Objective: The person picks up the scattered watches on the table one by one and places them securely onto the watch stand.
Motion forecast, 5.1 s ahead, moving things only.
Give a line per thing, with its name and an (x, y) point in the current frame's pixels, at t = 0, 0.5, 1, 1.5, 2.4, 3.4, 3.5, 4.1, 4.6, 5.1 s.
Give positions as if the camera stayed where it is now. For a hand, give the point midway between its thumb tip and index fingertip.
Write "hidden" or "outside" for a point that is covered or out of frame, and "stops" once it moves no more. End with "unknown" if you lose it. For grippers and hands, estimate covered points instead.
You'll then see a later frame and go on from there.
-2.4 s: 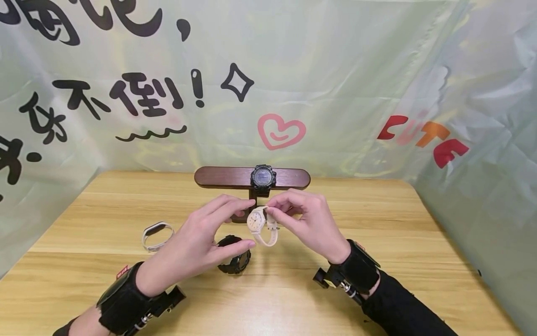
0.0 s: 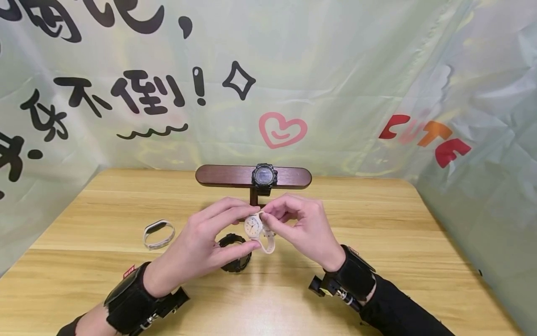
small white watch: (256, 228) (255, 228) (253, 228) (253, 228) (243, 218) (221, 202) (217, 199) (189, 185) (178, 174) (186, 170)
left hand: (264, 230) (264, 229) (264, 229) (264, 229) (253, 219) (230, 203) (225, 200) (196, 186) (183, 177) (190, 172)
right hand: (267, 217) (266, 217) (264, 217) (262, 218) (274, 206) (307, 180) stops

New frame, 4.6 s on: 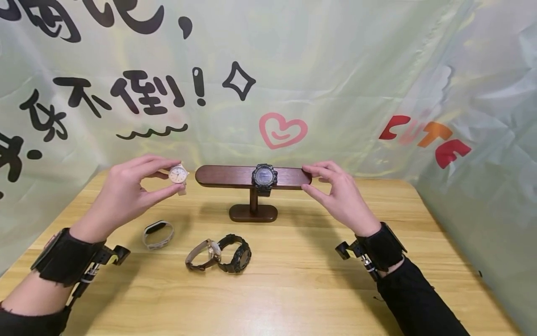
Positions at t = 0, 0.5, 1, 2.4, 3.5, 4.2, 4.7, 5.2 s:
small white watch: (178, 175) (186, 171) (193, 172) (203, 174) (216, 175) (229, 176) (238, 176) (242, 176)
left hand: (182, 177) (189, 172) (197, 173) (207, 176) (221, 177) (234, 178) (244, 178) (249, 179)

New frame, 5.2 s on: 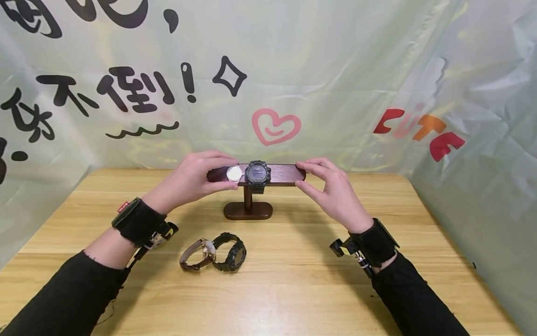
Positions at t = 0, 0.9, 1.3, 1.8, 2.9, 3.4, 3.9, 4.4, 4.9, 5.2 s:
left hand: (242, 177) (243, 176) (241, 176) (234, 180) (215, 215) (213, 233) (210, 239) (210, 247) (211, 251) (211, 254)
right hand: (301, 175) (301, 175) (301, 175) (301, 175) (302, 176) (302, 176) (303, 176) (296, 181) (283, 193) (278, 199)

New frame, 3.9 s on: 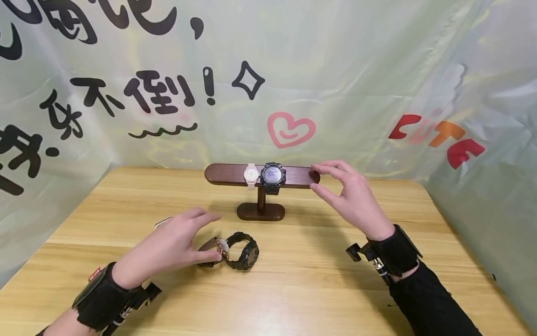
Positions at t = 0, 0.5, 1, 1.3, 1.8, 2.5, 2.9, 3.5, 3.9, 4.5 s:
white-dial watch with brown leather strap: (216, 250) (216, 250) (216, 250) (217, 248) (217, 247) (215, 237) (217, 231) (223, 223) (231, 226) (240, 234)
left hand: (226, 237) (225, 244) (226, 249) (226, 252) (226, 252) (224, 240) (226, 233) (231, 227) (235, 229) (240, 241)
right hand: (317, 178) (311, 183) (298, 194) (293, 200) (289, 204) (287, 206) (285, 208) (277, 213) (268, 222) (254, 237)

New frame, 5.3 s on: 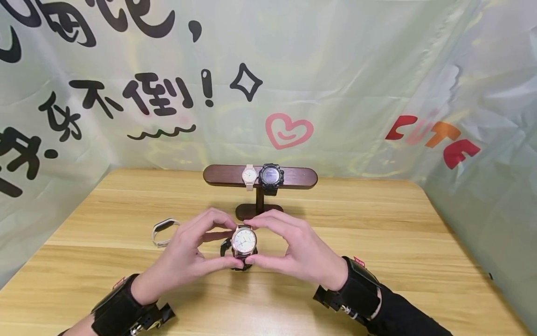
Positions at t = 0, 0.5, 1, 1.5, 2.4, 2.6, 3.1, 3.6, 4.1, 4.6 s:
white-dial watch with brown leather strap: (244, 242) (246, 240) (246, 240) (247, 239) (268, 213) (277, 204) (299, 185) (314, 172) (324, 166) (326, 165)
left hand: (243, 248) (244, 245) (244, 245) (245, 244) (231, 225) (226, 220) (216, 202) (210, 180) (217, 174) (218, 175)
right hand: (249, 245) (250, 243) (250, 244) (251, 242) (273, 217) (282, 208) (305, 189) (320, 177) (328, 171) (330, 170)

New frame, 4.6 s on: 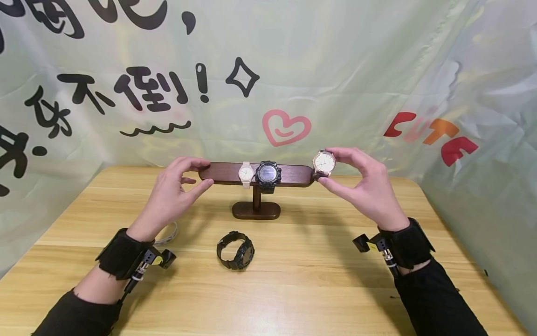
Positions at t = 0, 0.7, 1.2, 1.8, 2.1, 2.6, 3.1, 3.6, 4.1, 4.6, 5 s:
white-dial watch with brown leather strap: (324, 163) (326, 164) (327, 166) (323, 171) (318, 174) (314, 176) (311, 177) (309, 176) (307, 175) (300, 174) (295, 175)
right hand: (328, 168) (331, 168) (332, 170) (328, 175) (323, 178) (319, 180) (316, 179) (314, 177) (312, 177) (305, 176) (300, 177)

